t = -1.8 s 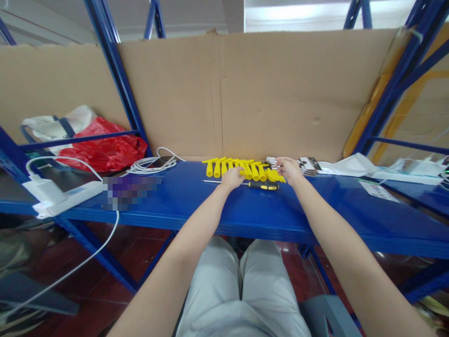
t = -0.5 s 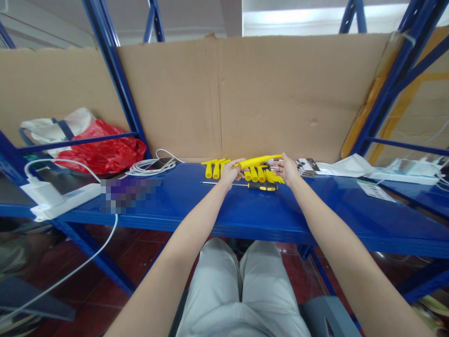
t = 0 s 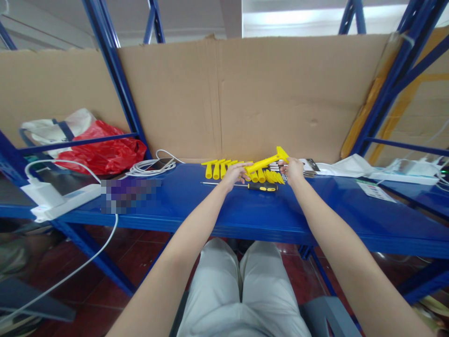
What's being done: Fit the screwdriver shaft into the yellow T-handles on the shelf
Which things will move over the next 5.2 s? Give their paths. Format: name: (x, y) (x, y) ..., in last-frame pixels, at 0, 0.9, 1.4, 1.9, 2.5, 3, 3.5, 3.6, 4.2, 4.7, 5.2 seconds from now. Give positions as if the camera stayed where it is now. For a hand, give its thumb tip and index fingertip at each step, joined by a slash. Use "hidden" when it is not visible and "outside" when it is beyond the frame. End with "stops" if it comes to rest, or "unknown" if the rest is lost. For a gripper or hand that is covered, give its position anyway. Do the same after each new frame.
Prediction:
yellow T-shaped scraper handle: (267, 162) (261, 168) (250, 170) (248, 171) stops
metal scraper blade: hidden hidden hidden hidden hidden hidden hidden hidden (273, 161) (256, 169) (257, 169)
left hand: (245, 172)/(254, 163) (255, 180)/(257, 168) (247, 176)/(250, 167) (248, 172)/(248, 167) stops
right hand: (286, 160)/(285, 158) (276, 163)/(269, 160) (261, 168)/(253, 164) unknown

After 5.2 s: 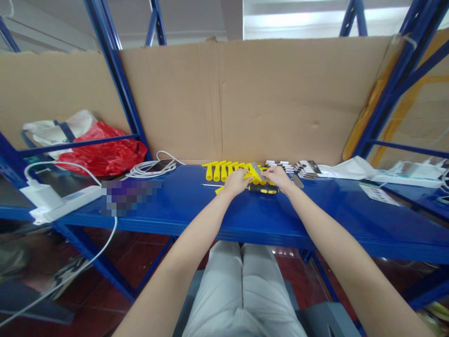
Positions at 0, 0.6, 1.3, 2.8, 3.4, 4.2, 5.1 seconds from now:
left hand: (250, 176)/(249, 173) (249, 178)/(256, 171) stops
right hand: (261, 173)/(264, 177) (259, 173)/(263, 178) (261, 174)/(263, 177) (273, 181)/(275, 181) (278, 182)/(279, 181) (281, 182)/(282, 181) (282, 181)/(283, 182)

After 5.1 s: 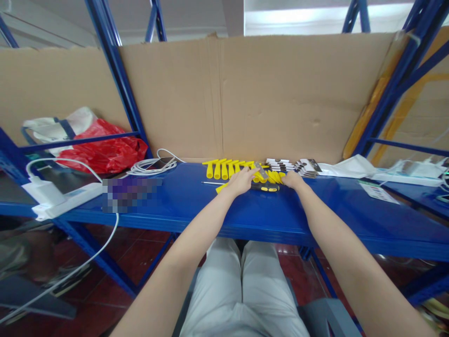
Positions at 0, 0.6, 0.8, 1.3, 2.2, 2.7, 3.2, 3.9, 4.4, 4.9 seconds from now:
small yellow clamp plate: (282, 175) (294, 163) (287, 167) (278, 159) (260, 172) (260, 172) (259, 172) (259, 171) (261, 173) (262, 178)
left hand: (253, 176)/(258, 168) (253, 176)/(259, 168) (253, 176)/(259, 170) (253, 177)/(260, 169) (254, 180)/(255, 159) (255, 180)/(255, 160) (254, 178)/(256, 161) (252, 175)/(257, 167) (253, 176)/(259, 168) (255, 180)/(261, 173)
right hand: (283, 179)/(283, 180) (297, 158)/(294, 159) (290, 163)/(284, 162) (272, 161)/(276, 161) (255, 172)/(267, 175) (255, 169)/(264, 175) (260, 170)/(265, 172) (258, 169)/(263, 173) (268, 168)/(269, 171) (289, 179)/(286, 180)

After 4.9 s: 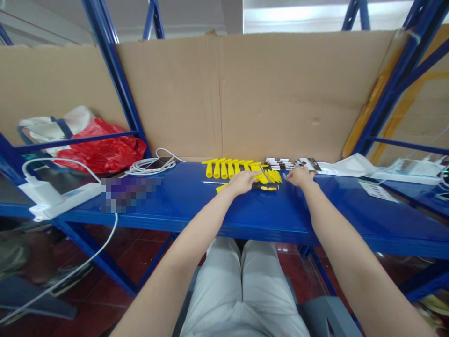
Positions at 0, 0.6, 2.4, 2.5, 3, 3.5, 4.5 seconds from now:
yellow T-shaped scraper handle: (248, 177) (248, 178) (248, 176) (248, 176) (248, 176) (245, 166) (238, 191)
left hand: (254, 179)/(261, 172) (256, 181)/(263, 176) (256, 178)/(262, 172) (256, 177)/(261, 171) (253, 179)/(259, 168) (247, 167)/(251, 156) (254, 179)/(252, 176)
right hand: (289, 178)/(286, 179) (285, 180)/(285, 178) (262, 166)/(265, 168) (260, 168)/(264, 171) (258, 171)/(261, 173) (295, 173)/(292, 175) (292, 179)/(290, 180)

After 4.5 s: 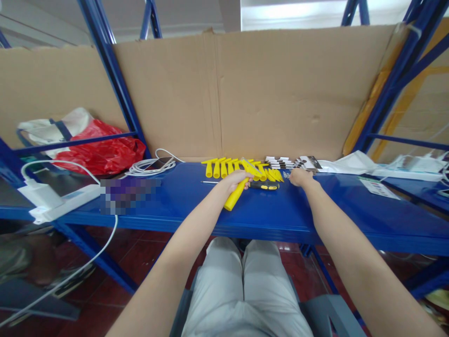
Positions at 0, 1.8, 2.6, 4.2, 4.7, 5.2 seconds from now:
black and yellow screwdriver: (257, 185) (257, 185) (259, 180) (311, 155) stops
left hand: (254, 178)/(252, 175) (257, 168)/(251, 168) (240, 165)/(238, 164) (246, 172)/(241, 168) (244, 174)/(243, 170) unknown

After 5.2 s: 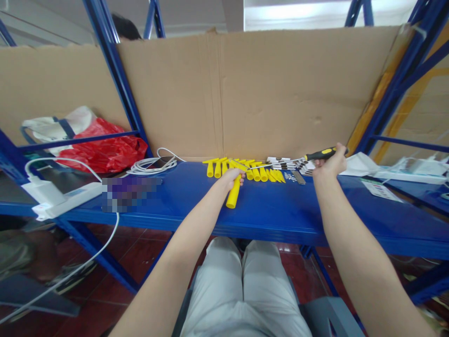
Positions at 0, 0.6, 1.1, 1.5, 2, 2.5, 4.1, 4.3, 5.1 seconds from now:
black and yellow screwdriver: (313, 156) (307, 151) (302, 148) (302, 149) (301, 146) (302, 151) hidden (302, 151) (302, 150)
right hand: (338, 145)/(336, 150) (325, 135)/(326, 144) (327, 142)/(319, 144) (326, 136)/(324, 149) (328, 132)/(320, 144) (327, 135)/(326, 147) unknown

